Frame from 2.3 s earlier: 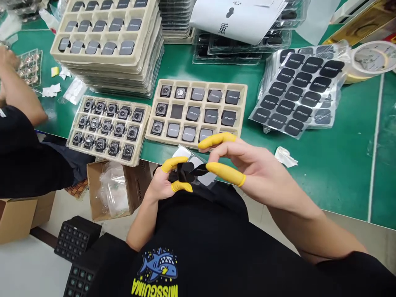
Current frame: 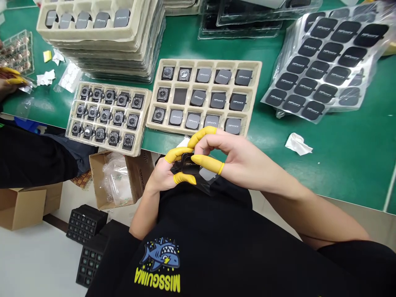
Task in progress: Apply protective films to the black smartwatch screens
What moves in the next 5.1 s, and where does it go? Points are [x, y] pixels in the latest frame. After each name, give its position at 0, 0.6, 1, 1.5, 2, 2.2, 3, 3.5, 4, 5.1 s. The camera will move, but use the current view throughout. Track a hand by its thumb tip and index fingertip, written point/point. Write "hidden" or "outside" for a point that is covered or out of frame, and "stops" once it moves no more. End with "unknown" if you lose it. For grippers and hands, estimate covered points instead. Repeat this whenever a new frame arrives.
black smartwatch: [189, 163] [189, 163] [189, 162] [187, 165] [180, 164] [182, 106] [177, 96] stops
black smartwatch: [184, 74] [184, 74] [184, 74] [184, 74] [184, 74] [184, 74] [182, 81] [173, 137] [176, 157] [174, 155]
clear film backing sheet: [204, 174] [204, 174] [204, 174] [194, 193] [192, 187] [183, 187] [174, 189] [177, 180] [182, 191] [185, 196]
black protective film with logo: [189, 162] [190, 163] [189, 162] [187, 165] [180, 164] [182, 106] [177, 96] stops
left hand: [190, 187]/[190, 151] [191, 188]/[190, 151] [192, 185]/[189, 150] [195, 184]/[189, 155] [189, 177]/[177, 151] [179, 173]/[167, 150] [165, 174]/[158, 155] [174, 168]/[164, 148] [180, 163]/[178, 157] [179, 164]/[173, 146]
right hand: [193, 158]/[200, 164] [194, 158]/[200, 164] [194, 157]/[194, 153] [181, 161]/[190, 160] [178, 154]/[178, 158] [180, 104]/[178, 109] [179, 83]/[183, 74] [165, 133]/[172, 124] [171, 159]/[175, 148] [179, 159]/[181, 153]

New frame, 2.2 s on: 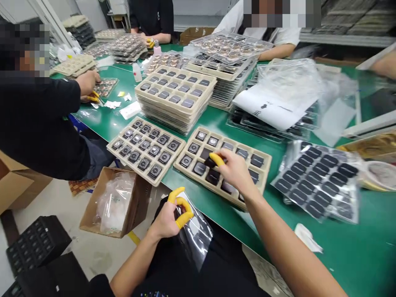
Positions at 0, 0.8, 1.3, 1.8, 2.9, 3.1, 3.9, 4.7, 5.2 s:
black smartwatch: [212, 161] [208, 151] stops
black smartwatch: [213, 141] [213, 142] [203, 182] [197, 199] [198, 197] [196, 198] [192, 197] [192, 194] [184, 193]
clear film backing sheet: [195, 233] [186, 231] [191, 223] [189, 237] [196, 244] [193, 242] [192, 237] [194, 222] [188, 217]
black protective film with logo: [212, 161] [208, 151] stops
left hand: [195, 216]/[188, 190] [183, 212]/[180, 191] [192, 209]/[189, 187] [195, 208]/[194, 200] [199, 207]/[195, 189] [197, 211]/[194, 190] [190, 209]/[185, 190] [194, 205]/[183, 181] [185, 196]/[177, 179]
right hand: [211, 159]/[207, 162] [210, 142]/[214, 137] [195, 176]/[201, 171] [193, 199]/[195, 191] [201, 203]/[203, 198] [199, 201]/[203, 204] [195, 204]/[202, 210] [388, 217]/outside outside

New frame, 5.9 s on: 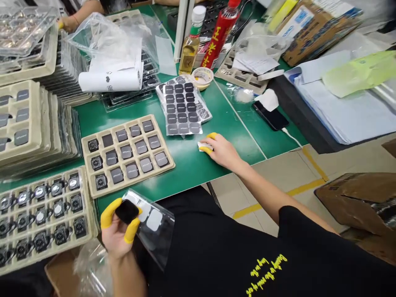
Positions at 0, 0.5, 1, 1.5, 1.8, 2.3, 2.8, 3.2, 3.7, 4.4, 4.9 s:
black smartwatch: [127, 211] [147, 209] [137, 218] [143, 217] [143, 218] [142, 216] [143, 218] [141, 216] [144, 211] [144, 207] [136, 208]
clear film backing sheet: [152, 226] [164, 241] [161, 247] [161, 247] [161, 245] [161, 244] [161, 245] [160, 239] [162, 233] [164, 222] [157, 223]
white wiping cloth: [204, 146] [151, 214] [147, 200] [136, 212] [140, 232] [140, 209] [136, 216] [130, 227] [134, 233] [127, 214] [124, 211]
left hand: [139, 217]/[119, 202] [156, 227]/[145, 197] [143, 234]/[135, 203] [149, 238]/[139, 206] [150, 238]/[140, 206] [152, 236]/[140, 205] [148, 239]/[138, 205] [151, 231]/[141, 201] [150, 230]/[141, 199] [154, 225]/[141, 196] [145, 232]/[127, 197]
right hand: [202, 147]/[200, 144] [163, 209]/[153, 216] [162, 191]/[144, 200] [148, 203]/[139, 211] [154, 226]/[143, 234] [154, 204]/[144, 213] [149, 207]/[142, 211] [144, 213]/[134, 222] [148, 219]/[139, 231] [142, 205]/[135, 212] [142, 199]/[135, 206]

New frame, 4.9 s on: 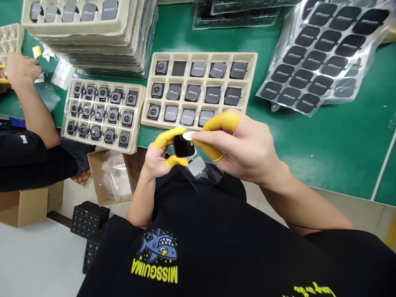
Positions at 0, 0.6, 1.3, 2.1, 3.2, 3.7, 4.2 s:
black smartwatch: [183, 145] [178, 147] [178, 155] [176, 152] [174, 188] [179, 192] [169, 183]
clear film backing sheet: [200, 169] [195, 168] [188, 178] [196, 156] [203, 159] [201, 170] [189, 167]
white wiping cloth: [188, 135] [213, 151] [170, 151] [308, 126] stops
black protective film with logo: hidden hidden hidden hidden [221, 140] [229, 152] [206, 154]
left hand: [183, 169]/[179, 131] [177, 172]/[171, 133] [185, 176]/[180, 140] [180, 174]/[170, 139] [175, 212]/[177, 174] [181, 214]/[181, 179] [166, 210]/[171, 168]
right hand: [202, 138]/[188, 141] [223, 147]/[213, 152] [180, 154]/[171, 155] [299, 134]/[304, 128] [212, 173]/[201, 174] [214, 156]/[212, 155] [187, 156]/[194, 157]

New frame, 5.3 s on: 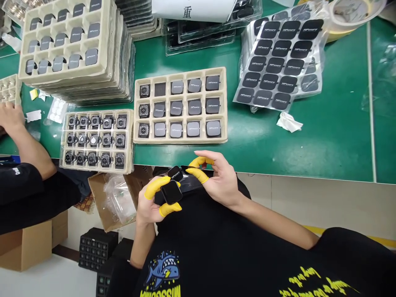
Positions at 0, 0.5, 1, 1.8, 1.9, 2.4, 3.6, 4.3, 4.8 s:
black smartwatch: [171, 193] [172, 194] [172, 194] [181, 201] [181, 201] [176, 204] [165, 192] [170, 182] [175, 182]
clear film backing sheet: [187, 181] [187, 182] [187, 181] [191, 191] [192, 192] [192, 199] [186, 193] [186, 186] [190, 184]
black protective film with logo: [193, 169] [193, 170] [192, 169] [189, 177] [189, 178] [188, 183] [188, 174] [192, 166] [195, 165]
left hand: [176, 212]/[167, 181] [176, 212]/[165, 181] [177, 215]/[168, 183] [180, 231]/[187, 190] [181, 233]/[187, 191] [172, 231]/[180, 191] [166, 214]/[166, 179] [172, 201]/[170, 168] [179, 202]/[177, 170]
right hand: [189, 168]/[193, 153] [189, 170]/[188, 166] [185, 170]/[184, 168] [183, 180]/[180, 181] [182, 181]/[180, 180] [184, 187]/[187, 176] [188, 173]/[190, 177] [193, 174]/[197, 151] [192, 172]/[195, 148]

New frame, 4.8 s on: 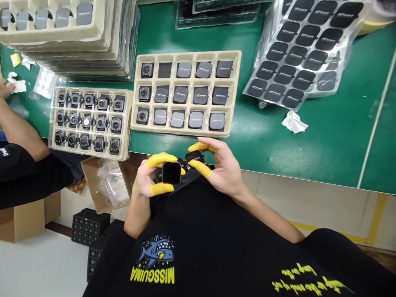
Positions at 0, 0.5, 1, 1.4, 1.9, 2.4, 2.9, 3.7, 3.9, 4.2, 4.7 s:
black smartwatch: [171, 172] [169, 178] [167, 180] [167, 181] [158, 173] [177, 163] stops
clear film backing sheet: [187, 176] [185, 179] [184, 180] [184, 180] [174, 182] [186, 181] [185, 183] [186, 183] [186, 183] [184, 183] [181, 186]
black protective film with logo: [194, 157] [188, 160] [188, 163] [191, 165] [187, 177] [183, 163] [177, 166] stops
left hand: [174, 193]/[174, 161] [170, 199]/[172, 167] [169, 201]/[171, 169] [168, 203]/[171, 170] [157, 192]/[161, 163] [182, 185]/[175, 150] [180, 187]/[174, 151] [179, 187]/[174, 151] [179, 187]/[174, 151] [180, 187]/[173, 152] [180, 186]/[173, 154]
right hand: [190, 164]/[196, 140] [188, 167]/[197, 145] [186, 167]/[190, 151] [188, 164]/[186, 167] [191, 183]/[190, 185] [190, 161]/[193, 160] [180, 164]/[184, 162] [178, 164]/[184, 164] [177, 163]/[183, 164] [177, 163]/[182, 163] [179, 163]/[180, 155]

